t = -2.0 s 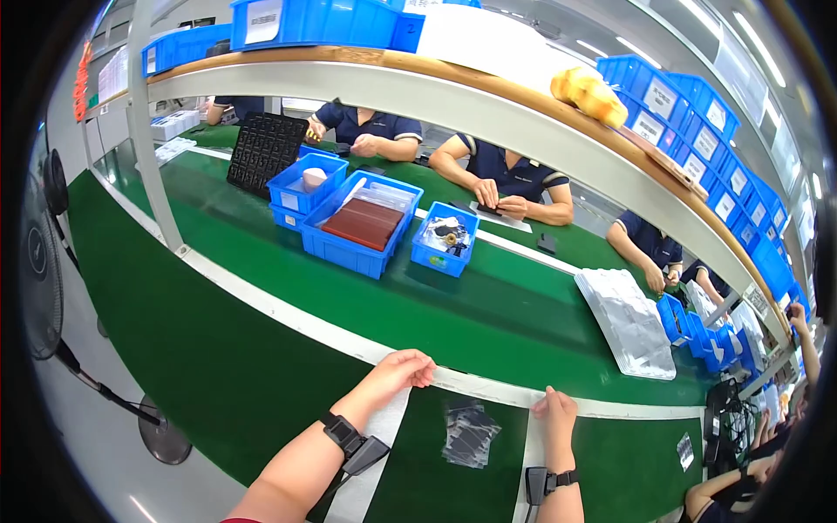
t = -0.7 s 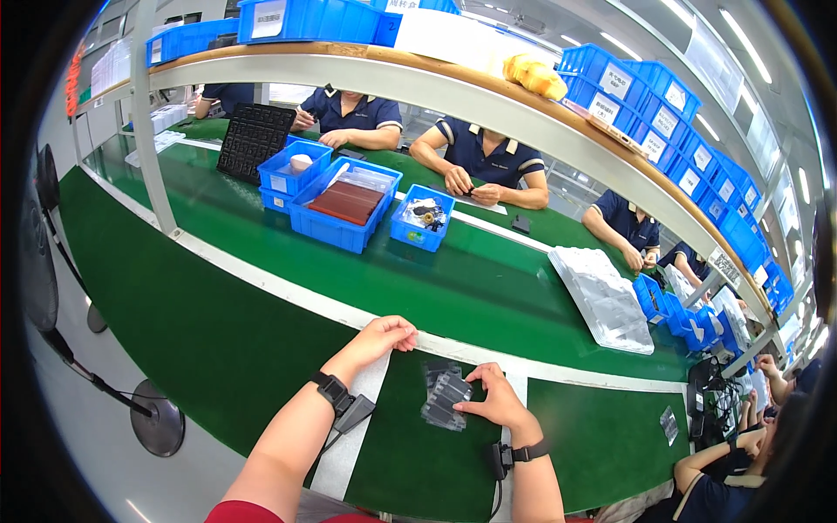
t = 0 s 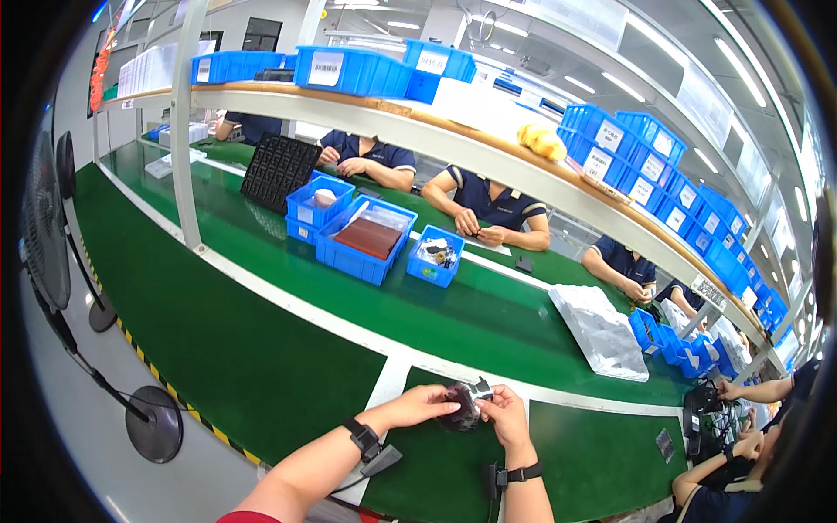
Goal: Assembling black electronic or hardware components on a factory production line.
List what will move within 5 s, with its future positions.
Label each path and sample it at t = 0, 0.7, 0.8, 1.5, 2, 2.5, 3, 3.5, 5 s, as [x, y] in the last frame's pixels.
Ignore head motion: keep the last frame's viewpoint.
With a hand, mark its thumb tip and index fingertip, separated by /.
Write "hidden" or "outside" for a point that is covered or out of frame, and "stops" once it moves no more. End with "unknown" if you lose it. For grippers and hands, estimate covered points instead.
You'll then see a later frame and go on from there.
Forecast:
stack of black adhesive film sheets: [460, 405] [449, 382] [447, 379] [449, 377] [463, 403] [461, 402] [468, 406] [442, 392] [442, 371]
small bunch of black adhesive film sheets: hidden [499, 380] [500, 383] [504, 407] stops
left hand: [456, 405]/[458, 402] [437, 380]/[447, 382] [436, 379]/[443, 383] [438, 396]/[442, 383] [451, 413]/[454, 406] [448, 411]/[454, 396] [440, 409]/[447, 401] [445, 388]/[459, 387] [429, 372]/[445, 370]
right hand: [477, 401]/[485, 392] [502, 392]/[503, 391] [499, 394]/[502, 392] [508, 409]/[519, 398] [473, 410]/[480, 402] [470, 410]/[477, 394] [477, 412]/[478, 399] [458, 414]/[458, 407] [506, 419]/[514, 400]

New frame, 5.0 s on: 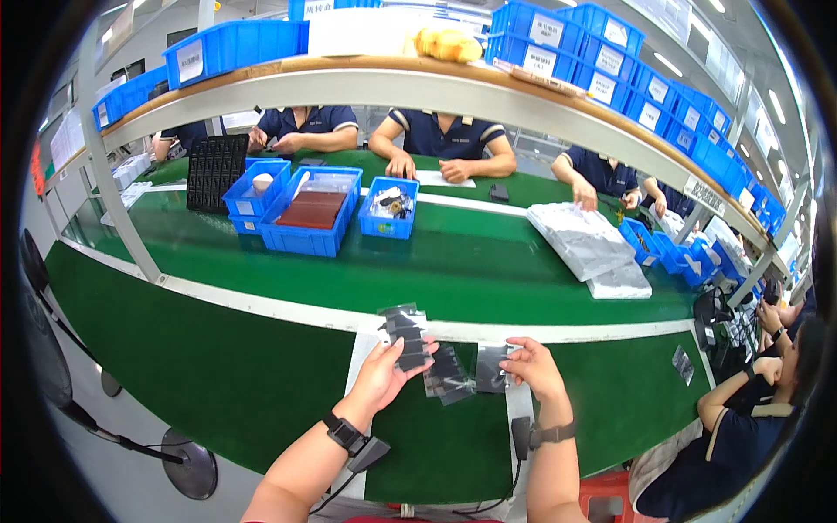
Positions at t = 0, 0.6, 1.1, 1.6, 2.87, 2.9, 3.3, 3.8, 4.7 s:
stack of black adhesive film sheets: [407, 337] [440, 358] [444, 363] [422, 348] [431, 361] [434, 363] [441, 369] [426, 365] [471, 355]
left hand: [401, 337]/[418, 330] [439, 365]/[450, 353] [434, 362]/[450, 357] [420, 351]/[436, 339] [426, 358]/[441, 352] [427, 358]/[442, 352] [429, 356]/[445, 357] [427, 356]/[435, 351] [422, 352]/[438, 355]
right hand: [502, 367]/[507, 343] [463, 360]/[466, 357] [472, 357]/[470, 356] [497, 359]/[506, 344] [496, 364]/[508, 354] [495, 362]/[509, 349] [484, 355]/[487, 360] [494, 366]/[503, 366] [499, 350]/[499, 346]

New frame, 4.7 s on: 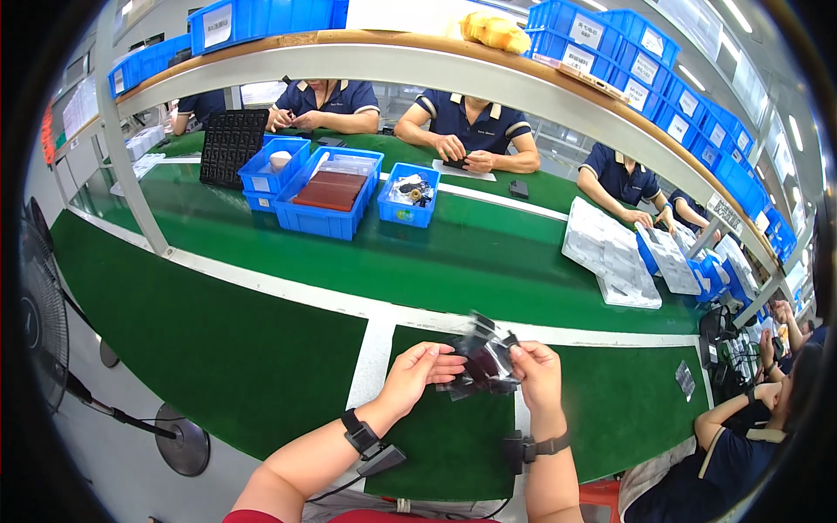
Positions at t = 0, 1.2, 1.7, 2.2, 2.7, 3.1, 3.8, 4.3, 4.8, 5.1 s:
stack of black adhesive film sheets: [487, 353] [455, 365] [455, 365] [461, 367] [461, 358] [457, 359] [453, 361] [455, 362] [434, 346] [437, 353]
left hand: [436, 347]/[451, 350] [436, 391]/[430, 347] [454, 385]/[426, 335] [458, 382]/[442, 338] unknown
right hand: [514, 350]/[513, 347] [494, 362]/[494, 355] [504, 359]/[503, 353] [481, 352]/[484, 337] [464, 353]/[477, 326] [462, 332]/[476, 340] [469, 343]/[480, 336] [471, 357]/[474, 356] [509, 357]/[516, 357] [506, 363]/[525, 355]

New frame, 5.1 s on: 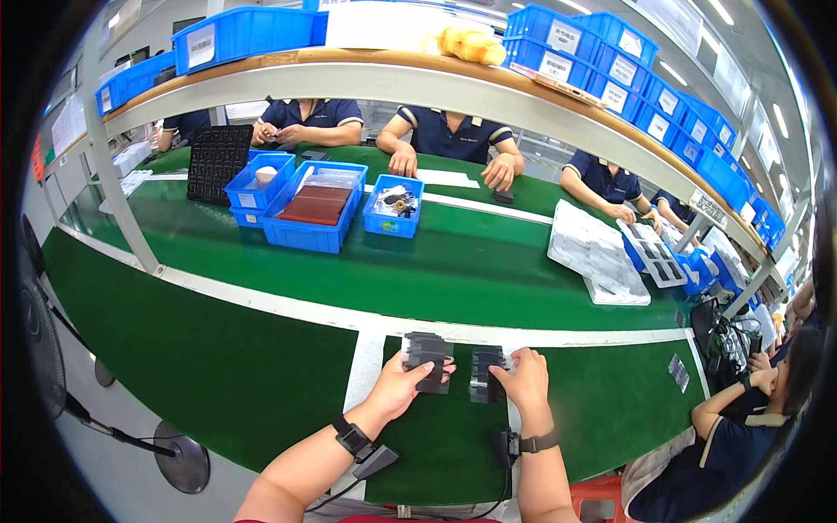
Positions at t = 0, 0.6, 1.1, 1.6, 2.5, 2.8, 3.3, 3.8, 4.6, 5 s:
stack of black adhesive film sheets: [428, 362] [447, 371] [448, 371] [445, 368] [436, 359] [435, 361] [434, 361] [435, 362] [409, 347] [410, 345]
small bunch of black adhesive film sheets: [488, 374] hidden hidden hidden hidden hidden hidden [476, 374] [471, 382] [446, 378]
left hand: [431, 361]/[439, 352] [437, 365]/[451, 365] [436, 363]/[445, 367] [435, 362]/[442, 363] [423, 355]/[426, 350] [423, 355]/[423, 348] [427, 360]/[428, 349] [430, 367]/[437, 354] [404, 353]/[404, 341] [409, 354]/[407, 338]
right hand: [497, 368]/[515, 359] [464, 367]/[465, 367] [465, 363]/[466, 362] [467, 364]/[464, 358] [475, 359]/[475, 350] [467, 364]/[468, 352] [465, 365]/[466, 354] [479, 354]/[486, 344] [470, 385]/[496, 367] [445, 392]/[473, 358]

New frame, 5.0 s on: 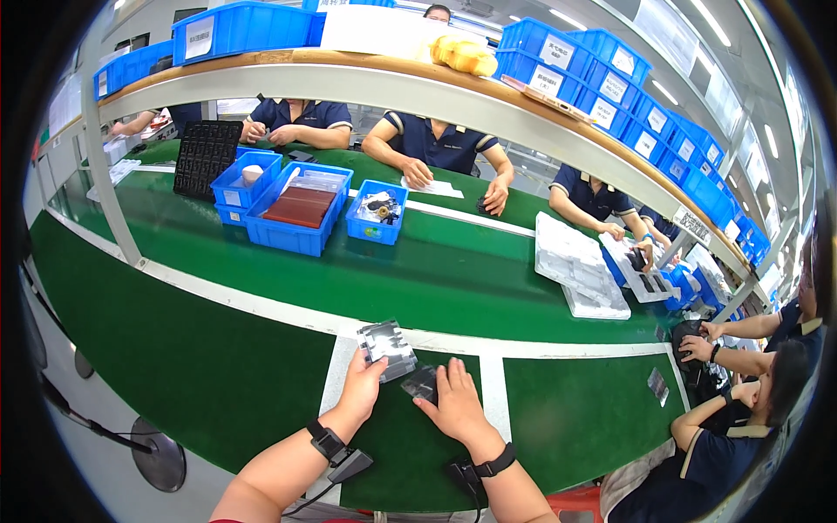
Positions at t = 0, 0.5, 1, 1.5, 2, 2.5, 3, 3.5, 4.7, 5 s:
stack of black adhesive film sheets: [387, 350] [382, 347] [383, 344] [365, 328] [384, 335] [413, 347] [414, 367] [409, 362] [402, 370] [401, 368]
small bunch of black adhesive film sheets: [422, 384] [421, 382] [424, 379] [442, 381] [450, 364] hidden hidden hidden hidden hidden
left hand: [386, 359]/[385, 343] [381, 356]/[380, 341] [381, 356]/[380, 338] [369, 337]/[366, 320] [381, 341]/[382, 327] [396, 351]/[414, 345] [401, 367]/[403, 354] [396, 364]/[401, 349] [407, 380]/[397, 360] [392, 376]/[394, 355]
right hand: [421, 399]/[450, 366] [420, 397]/[447, 366] [420, 397]/[455, 375] [436, 392]/[457, 373] [459, 371]/[468, 358] [422, 349]/[438, 339] [427, 366]/[429, 355] [422, 365]/[420, 356] [422, 376]/[423, 354] [426, 372]/[424, 352]

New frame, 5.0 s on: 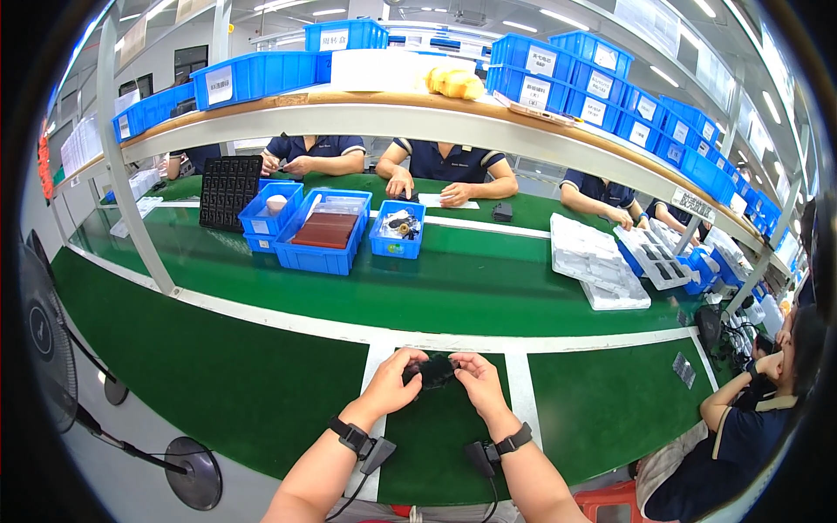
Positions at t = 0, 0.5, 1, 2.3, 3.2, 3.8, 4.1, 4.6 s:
stack of black adhesive film sheets: [432, 371] [436, 376] [436, 374] [443, 377] [433, 372] [441, 374] [441, 373] [390, 337]
left hand: [423, 379]/[424, 359] [431, 382]/[429, 347] [414, 383]/[424, 343] [429, 387]/[436, 365] [414, 378]/[421, 353] [425, 376]/[428, 362] [426, 376]/[425, 365] [376, 348]/[371, 340]
right hand: [456, 374]/[453, 356] [457, 374]/[455, 358] [458, 377]/[453, 356] [467, 359]/[459, 357] [453, 381]/[452, 347] [460, 377]/[455, 364] [457, 376]/[452, 367] [459, 369]/[466, 341]

